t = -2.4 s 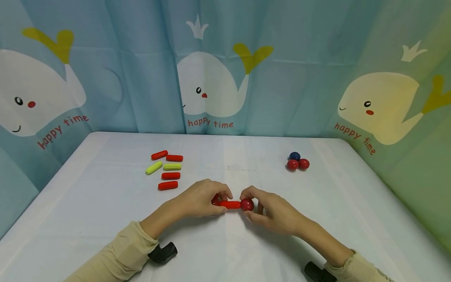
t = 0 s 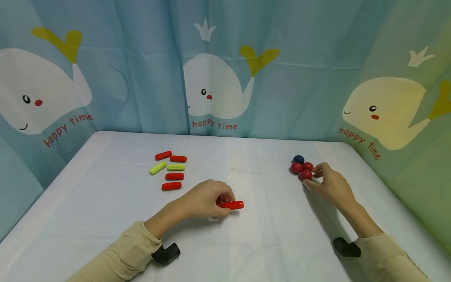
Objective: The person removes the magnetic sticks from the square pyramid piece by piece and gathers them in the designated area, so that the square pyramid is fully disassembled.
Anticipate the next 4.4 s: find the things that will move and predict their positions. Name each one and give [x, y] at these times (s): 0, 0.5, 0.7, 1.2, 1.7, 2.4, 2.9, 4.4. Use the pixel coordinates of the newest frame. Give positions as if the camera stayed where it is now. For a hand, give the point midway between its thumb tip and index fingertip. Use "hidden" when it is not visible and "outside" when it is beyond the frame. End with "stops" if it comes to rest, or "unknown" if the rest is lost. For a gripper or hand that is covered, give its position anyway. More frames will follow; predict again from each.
red magnetic ball: [220, 202] [220, 202] [220, 202] [222, 204] [229, 209] [236, 215] [235, 216] [257, 207]
red magnetic stick: [235, 205] [234, 205] [234, 206] [236, 206] [246, 214] [248, 210] [248, 213] [267, 209]
red magnetic stick: hidden hidden hidden hidden [236, 212] [235, 205] [231, 204] [222, 196]
left hand: [239, 209] [239, 209] [239, 209] [242, 210] [241, 213] [244, 209] [240, 208] [235, 201]
right hand: [319, 178] [321, 179] [322, 179] [302, 185] [279, 195] [245, 219] [245, 219] [263, 211]

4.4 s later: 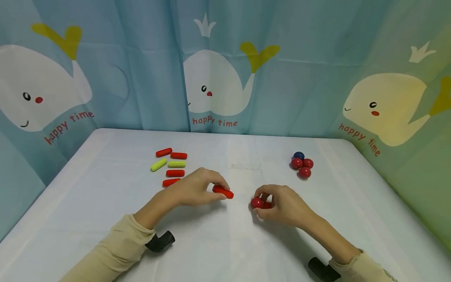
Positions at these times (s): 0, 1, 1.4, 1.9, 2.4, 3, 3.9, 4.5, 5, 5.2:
red magnetic ball: [257, 204] [267, 202] [267, 202] [267, 203] [266, 203] [251, 207] [242, 199] [250, 189] [252, 194] [252, 194]
red magnetic stick: [268, 205] [278, 204] [277, 204] [277, 205] [276, 205] [263, 208] [247, 202] [235, 197] stops
red magnetic stick: [223, 192] [158, 168] [151, 173] [153, 176] stops
left hand: [235, 197] [170, 170] [163, 177] [162, 179] [172, 176] [223, 196] [245, 205] [244, 201] stops
right hand: [264, 208] [275, 205] [274, 205] [275, 205] [274, 206] [259, 211] [252, 202] [257, 189] [258, 197] [258, 198]

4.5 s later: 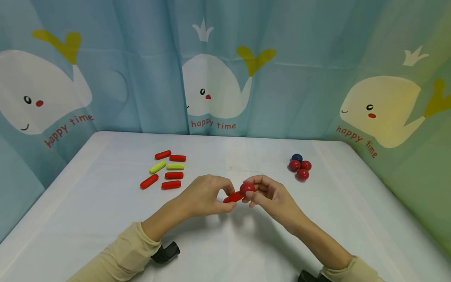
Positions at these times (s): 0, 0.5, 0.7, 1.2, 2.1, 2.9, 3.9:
red magnetic ball: [247, 190] [250, 195] [249, 196] [250, 195] [262, 190] [316, 173] [316, 176]
red magnetic stick: [233, 198] [231, 196] [231, 195] [232, 195] [230, 194] [228, 190] [181, 180]
left hand: [242, 202] [240, 200] [240, 199] [241, 199] [238, 198] [236, 195] [189, 185]
right hand: [255, 191] [256, 198] [256, 199] [256, 198] [270, 193] [322, 174] [324, 176]

